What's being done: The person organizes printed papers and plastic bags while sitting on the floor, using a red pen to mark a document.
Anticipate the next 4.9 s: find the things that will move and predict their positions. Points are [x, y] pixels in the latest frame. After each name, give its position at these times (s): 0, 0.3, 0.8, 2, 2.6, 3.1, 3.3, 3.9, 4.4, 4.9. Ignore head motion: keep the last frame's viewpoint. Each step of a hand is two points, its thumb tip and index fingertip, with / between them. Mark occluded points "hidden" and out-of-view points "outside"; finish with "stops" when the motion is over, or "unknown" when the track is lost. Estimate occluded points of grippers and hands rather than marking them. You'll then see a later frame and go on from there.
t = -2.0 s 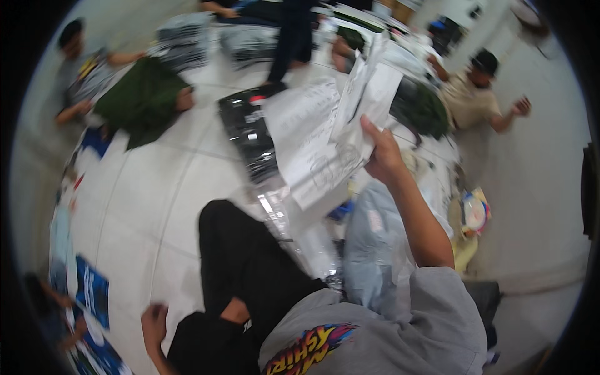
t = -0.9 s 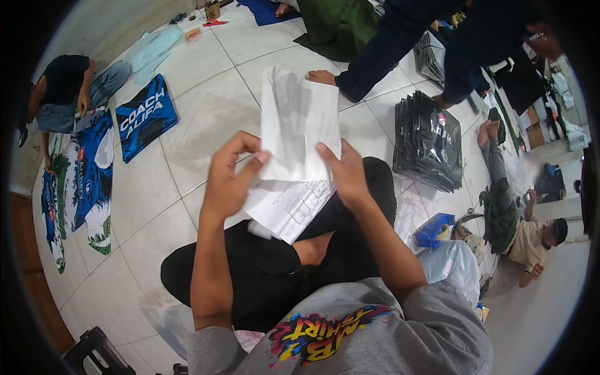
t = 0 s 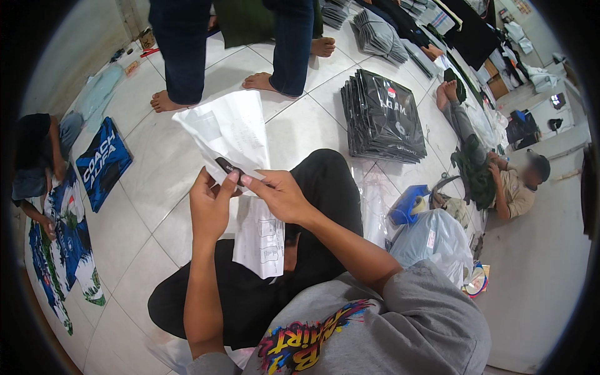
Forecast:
white order sheet with black jersey pictures and attached page: [228, 136] [241, 157] [255, 169] [248, 191] [253, 193] [263, 190] [263, 191] [265, 192] [246, 180] [235, 176]
folded white paper with printed table: [260, 234] [269, 227] [304, 219] [321, 217] [317, 218] [322, 218] [323, 217] [323, 207] [369, 203] [383, 259]
left hand: [235, 174]/[230, 164] [226, 171]/[229, 171] [192, 170]/[196, 167] [148, 184]/[154, 171] [157, 170]/[174, 157] [197, 181]/[210, 173] [204, 178]/[221, 170] [224, 179]/[230, 170] [200, 168]/[210, 160] [177, 167]/[186, 159]
right hand: [245, 181]/[240, 184] [271, 159]/[268, 166] [296, 136]/[285, 142] [301, 135]/[291, 145] [295, 137]/[288, 150] [305, 137]/[299, 151] [303, 136]/[298, 150] [304, 134]/[298, 146] [373, 150]/[379, 160] [371, 248]/[372, 240]

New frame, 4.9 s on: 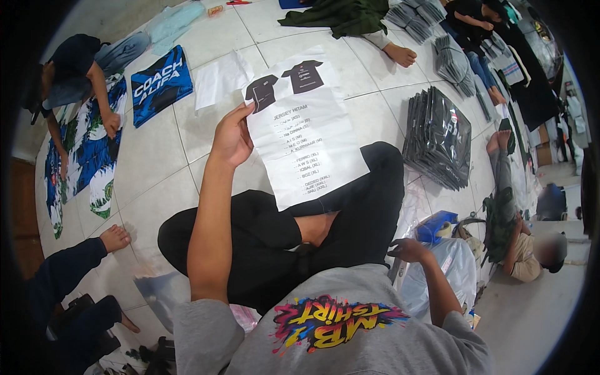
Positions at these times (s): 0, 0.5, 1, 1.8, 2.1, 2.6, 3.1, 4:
white order sheet with black jersey pictures and attached page: [303, 133] [212, 124] [175, 153] [194, 111] [170, 110] [195, 120] [196, 129] [214, 138]
clear plastic bag: hidden hidden [245, 130] [277, 109] [239, 25] [134, 298] [151, 301] hidden
left hand: [251, 104]/[261, 100] [168, 116]/[174, 108] [135, 160]/[140, 152] [154, 119]/[158, 113] [155, 138]/[160, 136] [189, 136]/[190, 133] [185, 137]/[187, 134] [165, 139]/[169, 135]
right hand: [391, 252]/[393, 246] [319, 174]/[320, 164] [275, 120]/[291, 100] [273, 92]/[265, 91] [290, 11]/[281, 4] [130, 315]/[121, 308] [152, 290]/[149, 286] [177, 286]/[168, 270]

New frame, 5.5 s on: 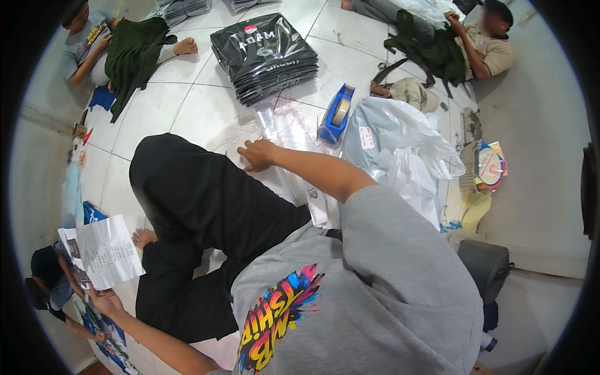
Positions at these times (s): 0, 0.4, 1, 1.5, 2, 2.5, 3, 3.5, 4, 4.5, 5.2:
white order sheet with black jersey pictures and attached page: [103, 253] [112, 232] [158, 173] [168, 164] [165, 170] [163, 171] [162, 168] [161, 169] [156, 162] stops
left hand: [92, 280]/[92, 275] [92, 267]/[92, 259] [130, 179]/[135, 177] [170, 175]/[151, 169] [186, 192]/[160, 172] [183, 193]/[162, 171] [175, 194]/[159, 187] [164, 208]/[159, 210] [188, 233]/[178, 229] [200, 250]/[197, 240] [156, 201]/[156, 203]
right hand: [253, 167]/[248, 155] [260, 165]/[261, 160] [274, 159]/[268, 151] [253, 100]/[250, 95] [191, 171]/[173, 157] [195, 182]/[171, 157] [194, 181]/[171, 157] [193, 183]/[171, 157] [184, 162]/[172, 145] [188, 191]/[198, 172] [186, 177]/[200, 163]

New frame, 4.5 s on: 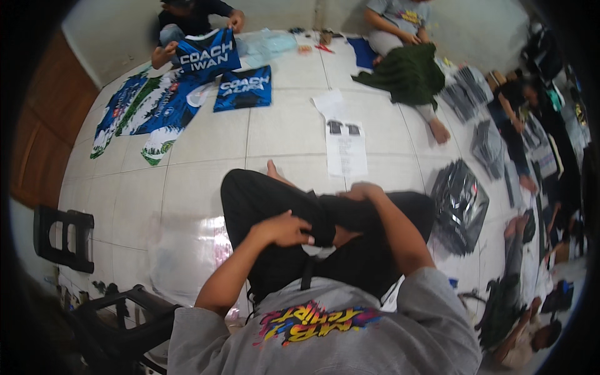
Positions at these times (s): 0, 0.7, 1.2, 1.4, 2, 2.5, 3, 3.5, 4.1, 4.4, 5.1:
red and white pen: [324, 47] [324, 47] [324, 47] [324, 47] [323, 49] [332, 56] [381, 85] [371, 188] [378, 204] [365, 194] [374, 207]
left hand: [312, 240]/[310, 226] [315, 161]/[309, 158] [324, 108]/[316, 99] [326, 110]/[317, 101] [324, 113]/[319, 107] [323, 113]/[317, 106] [323, 103]/[313, 92] [293, 173]/[289, 163] [269, 211]/[259, 216] [267, 199]/[257, 201] [279, 203]/[274, 205]
right hand: [340, 194]/[354, 195] [357, 193]/[369, 199] [341, 77]/[343, 78] [335, 60]/[337, 60] [324, 53]/[327, 56] [338, 59]/[338, 57] [374, 85]/[378, 87] [373, 189]/[375, 192] [376, 202]/[382, 203] [368, 195]/[370, 196] [370, 208]/[377, 209]

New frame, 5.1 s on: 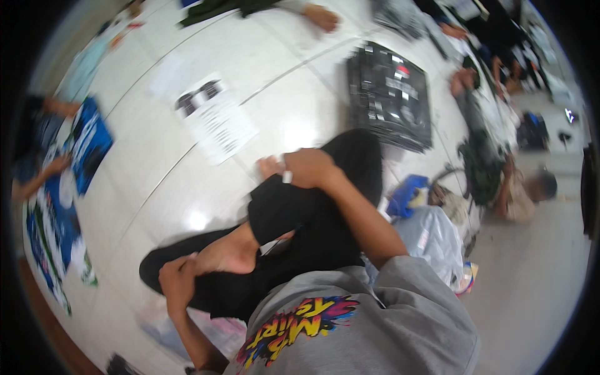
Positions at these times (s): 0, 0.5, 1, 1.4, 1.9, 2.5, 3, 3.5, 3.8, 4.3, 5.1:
white order sheet with black jersey pictures and attached page: [215, 119] [217, 117] [185, 141] [184, 142] [190, 143] [191, 151] stops
red and white pen: [286, 174] [257, 150] [235, 129] [225, 153] [233, 153] [223, 152] stops
left hand: [192, 258]/[191, 258] [223, 151]/[216, 133] [214, 158]/[186, 134] [210, 160]/[175, 133] [187, 160]/[156, 144] [169, 196]/[163, 193] [170, 195]/[159, 190] [182, 201]/[161, 187] unknown
right hand: [283, 178]/[292, 168] [249, 155]/[254, 156] [226, 135]/[220, 133] [231, 157]/[216, 147] [240, 157]/[223, 147] [227, 154]/[212, 145] [221, 158]/[210, 146] [227, 153]/[209, 147] [227, 151]/[209, 151] [228, 151]/[211, 149] [228, 153]/[214, 150]

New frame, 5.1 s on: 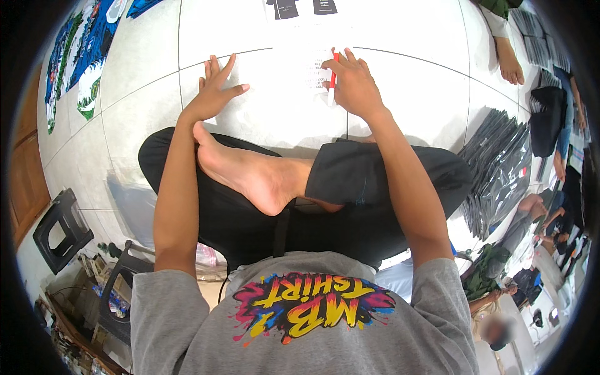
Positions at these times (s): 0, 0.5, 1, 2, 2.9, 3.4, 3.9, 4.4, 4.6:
red and white pen: [334, 75] [334, 76] [333, 76] [332, 82] [312, 64] [318, 58] [334, 73] stops
right hand: [338, 81]/[326, 66] [340, 81]/[327, 67] [338, 81]/[327, 67] [333, 88]/[328, 74] [316, 79]/[316, 69] [315, 69]/[315, 60] [338, 81]/[332, 65] [340, 84]/[333, 68] [335, 84]/[333, 68]

